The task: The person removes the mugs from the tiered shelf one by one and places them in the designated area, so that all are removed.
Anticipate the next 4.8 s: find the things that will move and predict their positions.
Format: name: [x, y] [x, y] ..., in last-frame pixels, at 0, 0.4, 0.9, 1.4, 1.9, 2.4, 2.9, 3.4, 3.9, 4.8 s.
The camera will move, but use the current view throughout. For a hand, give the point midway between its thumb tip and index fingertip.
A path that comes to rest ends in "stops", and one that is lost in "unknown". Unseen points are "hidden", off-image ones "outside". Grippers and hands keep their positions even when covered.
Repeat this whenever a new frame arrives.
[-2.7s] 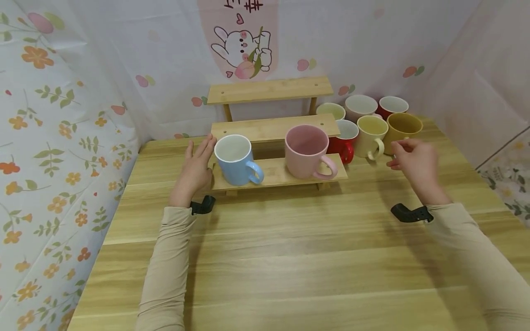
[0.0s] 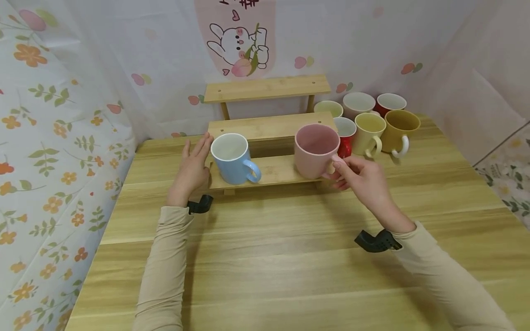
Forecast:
pink mug: [316, 151] [338, 146] [371, 149] [375, 153] [373, 154] [367, 153] stops
right hand: [337, 167] [359, 163] [390, 165] [390, 170] [387, 167] [380, 168] [375, 168] [383, 168] [392, 165] [322, 173]

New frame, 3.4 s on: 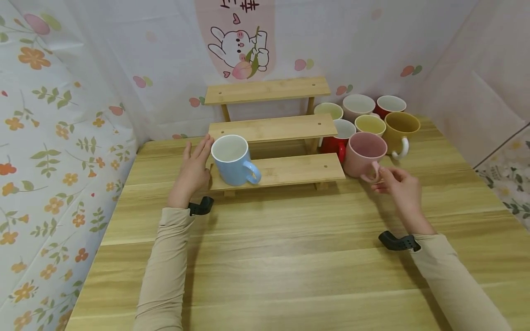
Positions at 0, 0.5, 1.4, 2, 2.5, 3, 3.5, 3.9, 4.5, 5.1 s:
light blue mug: [232, 160] [232, 160] [232, 160] [232, 160] [232, 160] [233, 159] [235, 160] [252, 158] [290, 152] [334, 146]
right hand: [382, 170] [391, 166] [322, 174] [280, 177] [255, 176] [249, 173] [253, 173] [268, 173] [307, 167] [352, 162]

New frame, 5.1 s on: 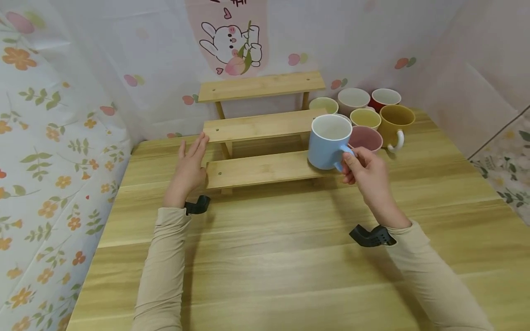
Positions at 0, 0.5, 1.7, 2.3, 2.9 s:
light blue mug: [330, 142] [372, 139] [401, 154] [397, 155] [397, 149]
right hand: [347, 157] [390, 155] [415, 168] [406, 168] [405, 162]

